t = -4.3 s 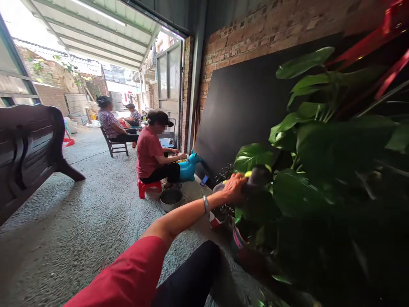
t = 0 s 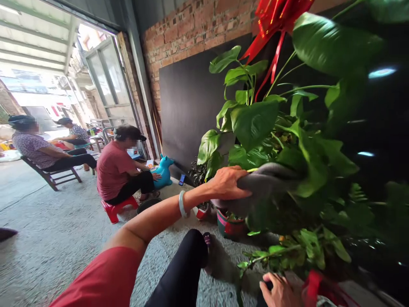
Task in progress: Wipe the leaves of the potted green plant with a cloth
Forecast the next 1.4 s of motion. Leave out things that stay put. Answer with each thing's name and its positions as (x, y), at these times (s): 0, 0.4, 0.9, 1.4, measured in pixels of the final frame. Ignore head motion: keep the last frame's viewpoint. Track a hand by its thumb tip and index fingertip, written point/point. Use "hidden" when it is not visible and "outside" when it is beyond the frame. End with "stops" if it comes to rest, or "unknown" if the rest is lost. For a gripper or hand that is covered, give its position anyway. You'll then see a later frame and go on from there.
gray cloth: (265, 188) (241, 220) (239, 219) (256, 200)
left hand: (248, 197)/(244, 187) (237, 224)/(235, 213) (236, 219)/(233, 209) (246, 202)/(242, 192)

